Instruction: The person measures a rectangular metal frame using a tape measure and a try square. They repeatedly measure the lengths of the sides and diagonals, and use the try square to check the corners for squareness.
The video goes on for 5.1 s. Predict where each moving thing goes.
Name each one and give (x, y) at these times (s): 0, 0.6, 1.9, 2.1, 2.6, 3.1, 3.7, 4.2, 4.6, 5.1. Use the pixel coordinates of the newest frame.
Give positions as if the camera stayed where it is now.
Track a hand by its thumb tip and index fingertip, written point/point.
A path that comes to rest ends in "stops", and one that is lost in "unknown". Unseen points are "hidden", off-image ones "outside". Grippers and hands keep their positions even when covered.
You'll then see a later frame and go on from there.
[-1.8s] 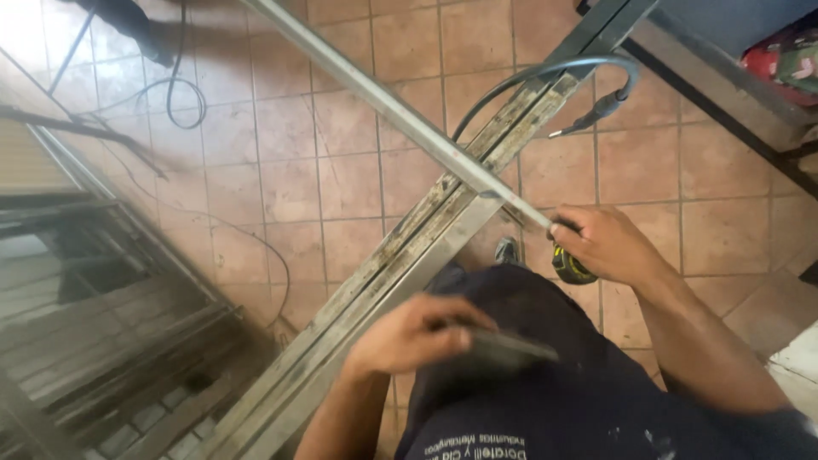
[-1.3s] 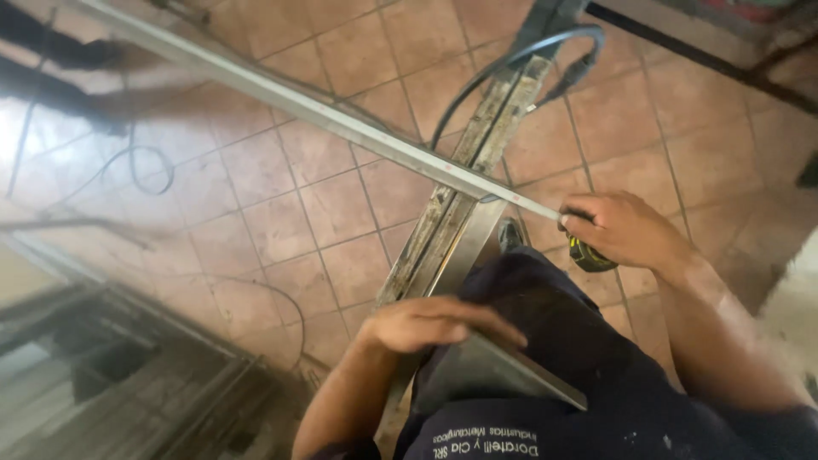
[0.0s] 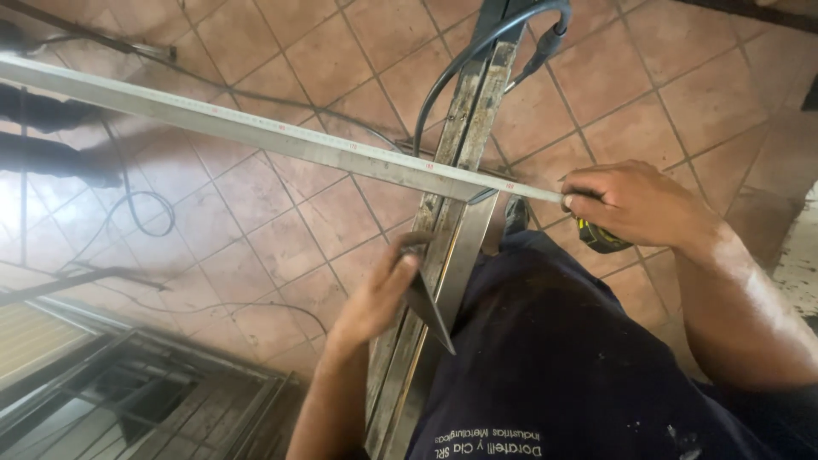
black and yellow tape measure: (601, 234) (605, 233) (609, 234) (608, 236) (607, 234) (606, 233) (581, 239) (571, 239) (575, 242) (579, 243)
dark triangular metal square: (424, 296) (417, 204) (459, 312) (443, 310) (421, 191) (444, 181) (448, 183) (421, 193) (440, 185) (442, 185)
left hand: (414, 255)/(434, 239) (396, 202)/(400, 193) (439, 309)/(466, 276) (436, 289)/(449, 277) (413, 156)/(418, 152) (440, 158)/(438, 159) (417, 172)/(412, 189) (453, 167)/(460, 167) (463, 163)/(456, 163) (450, 153)/(459, 158)
right hand: (571, 199)/(574, 213) (574, 198)/(576, 212) (579, 195)/(577, 207) (577, 197)/(581, 209) (576, 196)/(582, 213) (572, 196)/(575, 208) (557, 206)/(563, 216) (543, 207)/(557, 221) (543, 213)/(556, 231) (545, 213)/(546, 226)

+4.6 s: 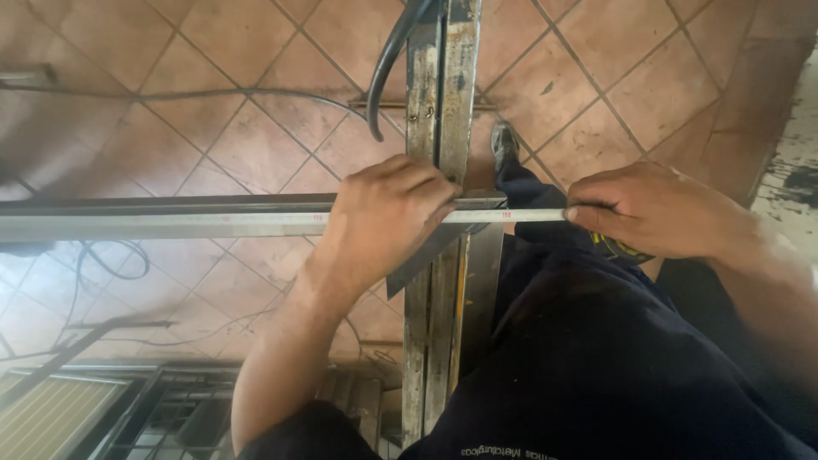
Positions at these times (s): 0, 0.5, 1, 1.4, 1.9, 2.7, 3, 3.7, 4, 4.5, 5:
dark triangular metal square: (432, 239) (436, 238) (438, 238) (441, 237) (486, 198) (444, 233) (444, 232) (444, 231) (446, 232) (444, 232) (436, 235)
left hand: (455, 200)/(445, 202) (432, 187)/(448, 197) (453, 209)/(447, 201) (454, 205)/(449, 201) (504, 213)/(462, 200) (457, 222)/(452, 191) (455, 206)/(449, 195) (457, 204)/(447, 199) (457, 205)/(446, 201) (459, 201)/(444, 204) (445, 210)/(444, 200)
right hand: (569, 216)/(589, 231) (571, 213)/(572, 220) (580, 213)/(592, 220) (580, 210)/(592, 215) (577, 208)/(589, 214) (580, 198)/(596, 212) (575, 197)/(595, 209) (563, 201)/(600, 211) stops

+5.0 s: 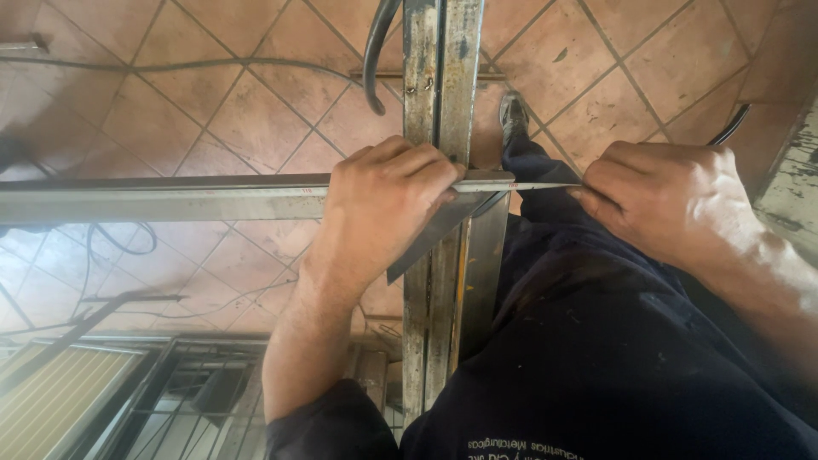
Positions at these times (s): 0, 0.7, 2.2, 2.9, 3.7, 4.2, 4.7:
black and yellow tape measure: hidden hidden hidden hidden (639, 276) (645, 275) (692, 163)
dark triangular metal square: (438, 220) (436, 219) (438, 221) (436, 221) (427, 207) stops
left hand: (448, 192)/(447, 181) (450, 181)/(453, 174) (447, 186)/(447, 179) (451, 193)/(443, 179) (477, 390)/(463, 348) (608, 367)/(603, 325) (644, 348)/(628, 314)
right hand: (578, 178)/(618, 192) (580, 181)/(615, 191) (581, 181)/(618, 192) (584, 186)/(610, 188) (582, 247)/(612, 248) (585, 250)/(551, 242) (632, 134)/(627, 148)

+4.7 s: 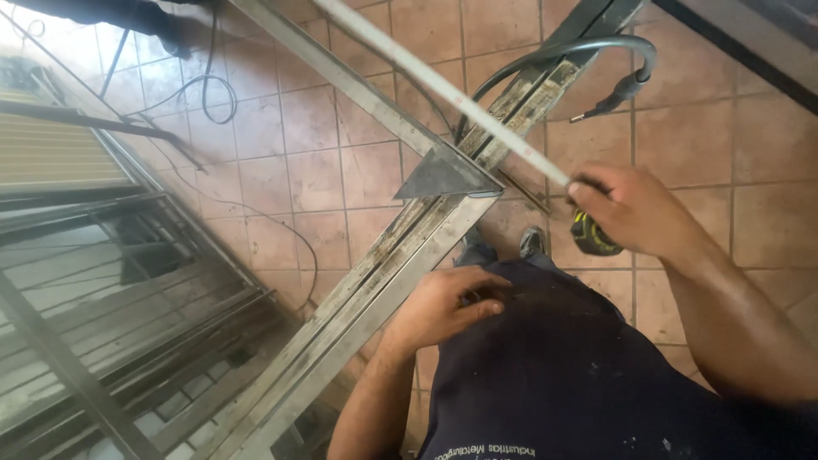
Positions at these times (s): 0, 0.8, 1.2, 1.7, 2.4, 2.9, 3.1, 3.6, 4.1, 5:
black and yellow tape measure: (594, 234) (588, 199) (601, 189) (634, 187) (627, 166) (630, 198) (630, 204) (645, 219) (628, 251) (682, 94)
left hand: (502, 308)/(507, 287) (418, 229)/(426, 221) (446, 240)/(448, 232) (531, 255)/(533, 247) (580, 283)/(567, 277) (596, 298)/(584, 288) (596, 311)/(585, 299) (575, 346)/(569, 332) (564, 379)/(563, 360) (591, 158)/(587, 139)
right hand: (575, 193)/(570, 207) (573, 149)/(574, 156) (586, 147)/(592, 142) (614, 149)/(613, 147) (611, 128)/(605, 109) (604, 171)/(600, 163) (605, 173)/(607, 164) (633, 183)/(640, 174) (628, 213)/(630, 204) (643, 73)/(622, 74)

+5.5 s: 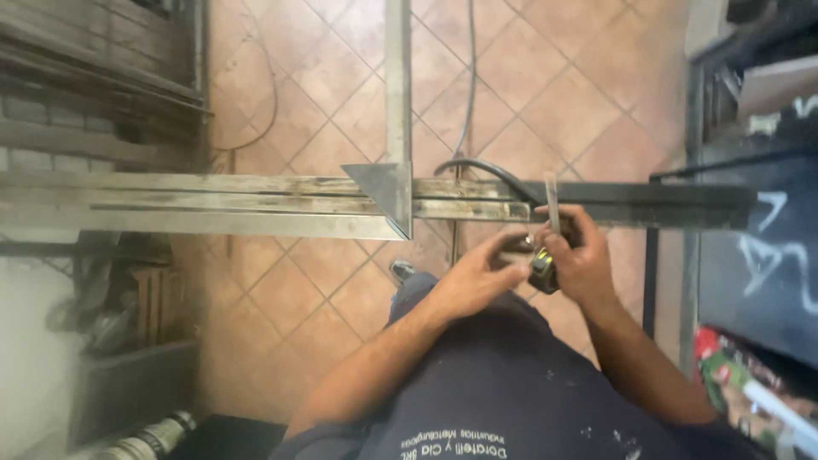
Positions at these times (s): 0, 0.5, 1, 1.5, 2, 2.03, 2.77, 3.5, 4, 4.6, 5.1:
black and yellow tape measure: (543, 270) (364, 245) (263, 187) (255, 194) stops
left hand: (533, 268)/(534, 228) (365, 257)/(352, 230) (245, 192)/(244, 167) (248, 210)/(243, 188) (264, 308)/(267, 302) (267, 312)/(270, 306) (239, 390)/(246, 383) (38, 397)/(53, 386) outside outside outside
right hand: (546, 233)/(542, 208) (427, 275)/(425, 249) (252, 294)/(255, 287) (236, 302)/(241, 295) (271, 332)/(269, 327) (274, 335)/(272, 330) (258, 400)/(258, 396) (76, 387)/(80, 384) outside outside outside

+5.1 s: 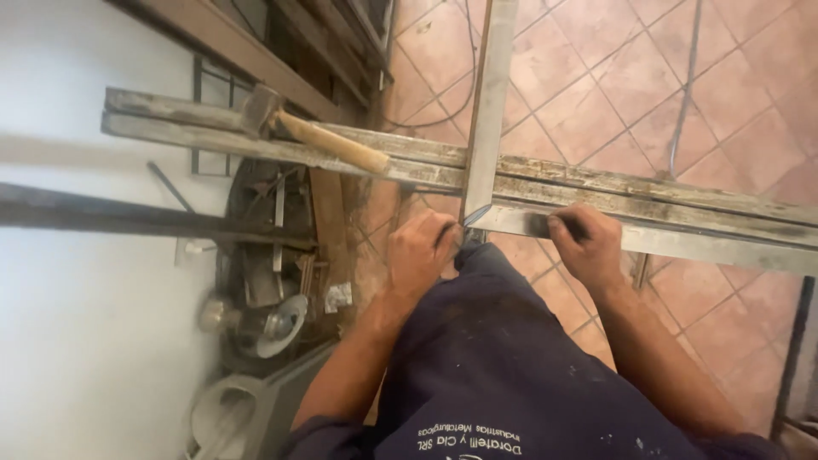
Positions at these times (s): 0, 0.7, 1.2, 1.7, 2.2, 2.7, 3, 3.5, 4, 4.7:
left hand: (459, 226)/(455, 224) (528, 261)/(532, 237) (549, 267)/(552, 240) (720, 373)/(724, 353) outside outside outside outside outside outside
right hand: (552, 220)/(551, 215) (547, 216)/(548, 212) (574, 259)/(573, 250) (729, 362)/(721, 360) outside outside outside outside outside outside

